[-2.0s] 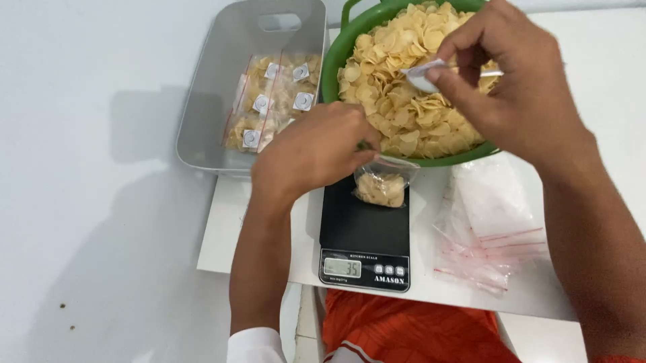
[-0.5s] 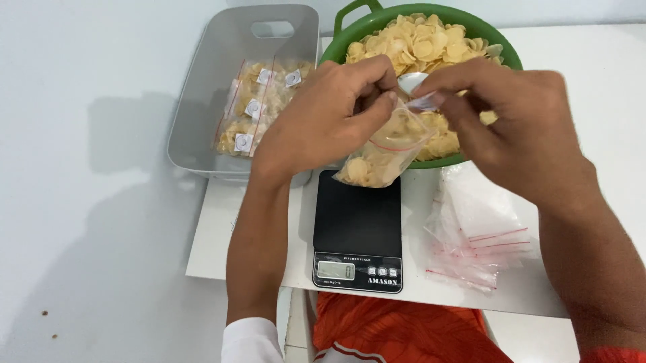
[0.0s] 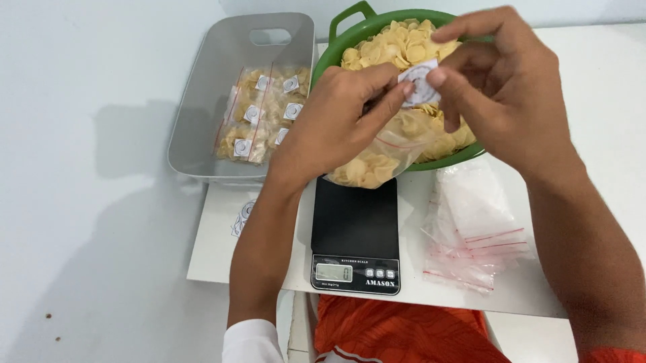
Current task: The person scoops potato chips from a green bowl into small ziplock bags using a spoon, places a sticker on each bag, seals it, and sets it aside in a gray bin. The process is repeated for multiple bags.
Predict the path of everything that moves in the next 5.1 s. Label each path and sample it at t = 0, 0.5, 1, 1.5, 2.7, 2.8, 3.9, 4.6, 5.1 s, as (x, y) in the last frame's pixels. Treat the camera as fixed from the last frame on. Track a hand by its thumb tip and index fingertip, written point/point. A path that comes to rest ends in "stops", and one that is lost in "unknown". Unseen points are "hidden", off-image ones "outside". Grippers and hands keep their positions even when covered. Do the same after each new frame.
clear ziplock bag of chips: (388, 149) (397, 148) (398, 150) (385, 147) (438, 85) (436, 81) (426, 87) stops
white square sticker with round logo: (420, 84) (426, 63) (431, 67) (401, 97) (459, 61) (454, 71) (428, 101) (422, 104) (420, 104)
left hand: (409, 87)/(384, 112) (416, 78)/(402, 103) (421, 85)/(398, 113) (393, 61)/(403, 66) (438, 131)/(445, 84) (435, 131)/(439, 74) (416, 121)/(423, 108) (418, 109)/(430, 98) (419, 126)/(432, 80)
right hand: (430, 73)/(441, 41) (463, 36)/(459, 54) (426, 70)/(431, 62) (405, 95)/(412, 94) (463, 52)/(471, 51) (456, 77)/(462, 73) (443, 89)/(445, 102) (439, 98)/(444, 93) (438, 96)/(444, 100)

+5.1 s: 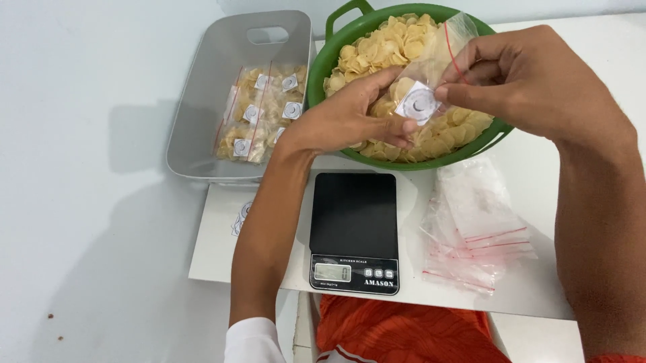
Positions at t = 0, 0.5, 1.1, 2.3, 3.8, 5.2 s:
clear ziplock bag of chips: (420, 85) (426, 81) (424, 84) (427, 88) (389, 58) (429, 67)
white square sticker with round logo: (418, 103) (418, 101) (414, 102) (417, 118) (385, 97) (425, 100)
left hand: (416, 127)/(431, 78) (412, 96)/(428, 73) (410, 83)/(426, 83) (425, 122)/(431, 94) (410, 72)/(417, 67) (423, 67)/(420, 66)
right hand: (436, 95)/(443, 99) (435, 94)/(438, 95) (428, 96)/(456, 105) (438, 95)/(445, 101) outside (440, 49)/(449, 97)

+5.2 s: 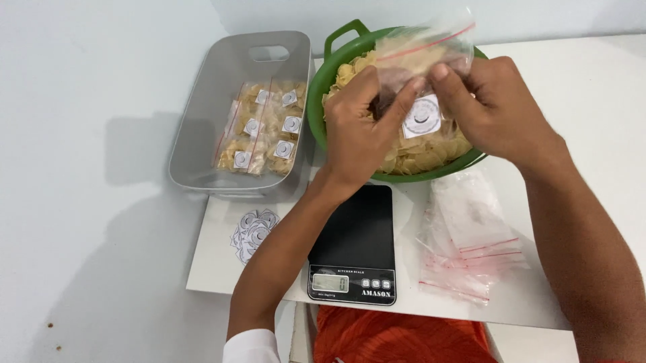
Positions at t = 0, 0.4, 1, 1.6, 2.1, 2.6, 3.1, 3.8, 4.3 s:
clear ziplock bag of chips: (424, 86) (429, 88) (432, 93) (424, 95) (424, 96) (420, 99) (429, 90) (422, 102) (424, 103)
white square sticker with round logo: (421, 116) (425, 117) (425, 123) (418, 127) (422, 128) (413, 129) (423, 120) (419, 136) (420, 137)
left hand: (419, 86)/(415, 85) (425, 94)/(418, 107) (426, 91)/(418, 78) (427, 96)/(430, 78) (418, 93)/(421, 83) (429, 94)/(426, 100) (427, 96)/(413, 110) (432, 101)/(421, 103) (434, 101)/(417, 123)
right hand: (434, 69)/(443, 113) (450, 74)/(438, 83) (444, 75)/(444, 102) (436, 82)/(447, 111) (447, 67)/(459, 102) (448, 89)/(406, 66) (453, 69)/(431, 93) (484, 40)/(464, 71) (492, 46)/(481, 57)

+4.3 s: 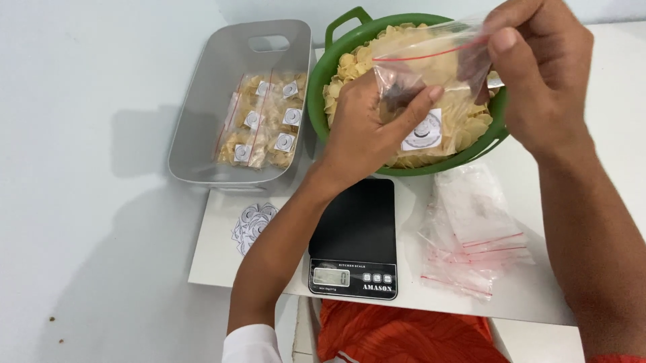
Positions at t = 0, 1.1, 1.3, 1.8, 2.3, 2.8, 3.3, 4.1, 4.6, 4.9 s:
clear ziplock bag of chips: (426, 93) (422, 87) (416, 82) (424, 90) (421, 89) (427, 101) (428, 95) (426, 96) (424, 92) (419, 91)
white square sticker with round logo: (422, 129) (413, 123) (411, 119) (419, 121) (418, 119) (421, 133) (420, 130) (416, 117) (418, 124) (414, 126)
left hand: (437, 91)/(418, 114) (424, 84)/(414, 99) (423, 79)/(398, 103) (418, 82)/(416, 78) (421, 84)/(439, 61) (428, 101)/(398, 129) (432, 91)/(426, 105) (432, 95)/(417, 96) (424, 86)/(425, 68) (426, 90)/(418, 79)
right hand: (499, 31)/(487, 43) (439, 98)/(430, 88) (434, 79)/(440, 125) (429, 82)/(392, 69) (438, 71)/(392, 78) (448, 73)/(420, 100) (474, 40)/(447, 59) (446, 69)/(449, 101) (464, 44)/(436, 88) (468, 31)/(453, 57)

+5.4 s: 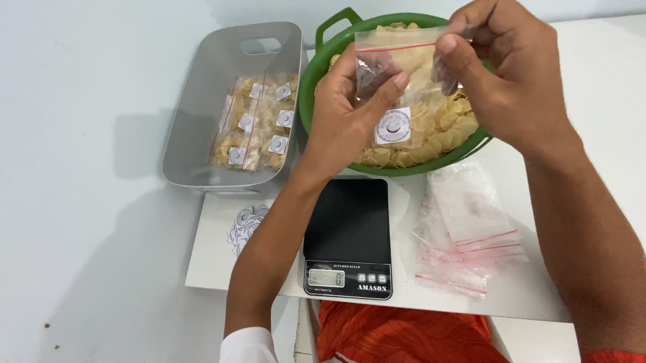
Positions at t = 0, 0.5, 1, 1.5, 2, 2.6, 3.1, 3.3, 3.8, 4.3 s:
clear ziplock bag of chips: (402, 93) (404, 101) (408, 103) (397, 99) (418, 92) (419, 94) (417, 108) (417, 101) (421, 106) (429, 112)
white square sticker with round logo: (393, 126) (395, 132) (397, 136) (388, 128) (417, 120) (405, 117) (410, 141) (408, 139) (409, 136) (416, 140)
left hand: (403, 79)/(394, 74) (408, 86)/(407, 64) (415, 90)/(412, 80) (398, 79)/(386, 75) (413, 93)/(395, 96) (396, 83)/(387, 112) (420, 107)/(387, 133) (418, 102)/(412, 116) (414, 96)/(417, 87) (419, 112)/(384, 140)
right hand: (439, 38)/(449, 43) (432, 53)/(443, 55) (430, 62)/(443, 59) (450, 33)/(456, 38) (426, 70)/(429, 97) (439, 61)/(420, 100) (443, 57)/(424, 107) (443, 58)/(454, 96) (424, 89)/(416, 108) (442, 81)/(428, 119)

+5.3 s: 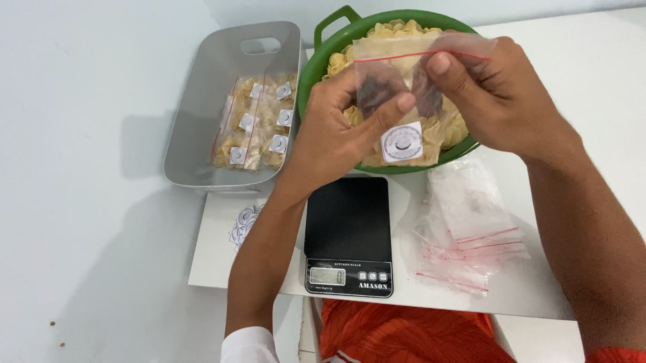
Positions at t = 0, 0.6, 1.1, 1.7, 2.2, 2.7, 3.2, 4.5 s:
clear ziplock bag of chips: (406, 103) (404, 107) (407, 103) (414, 92) (417, 109) (402, 106) (396, 117) (416, 112)
white square sticker with round logo: (402, 143) (397, 140) (391, 132) (405, 122) (403, 141) (390, 134) (387, 140) (406, 143)
left hand: (408, 100)/(404, 92) (399, 88)/(390, 62) (407, 103)/(387, 115) (401, 91)/(386, 108) (423, 102)/(428, 84) (401, 84)/(400, 70) (397, 83)/(394, 82) (413, 107)/(404, 118)
right hand: (432, 58)/(424, 89) (422, 69)/(415, 90) (418, 106)/(426, 118) (435, 65)/(427, 98) (427, 71)/(429, 110) (425, 66)/(420, 89) (408, 80)/(414, 92) (412, 111)/(436, 136)

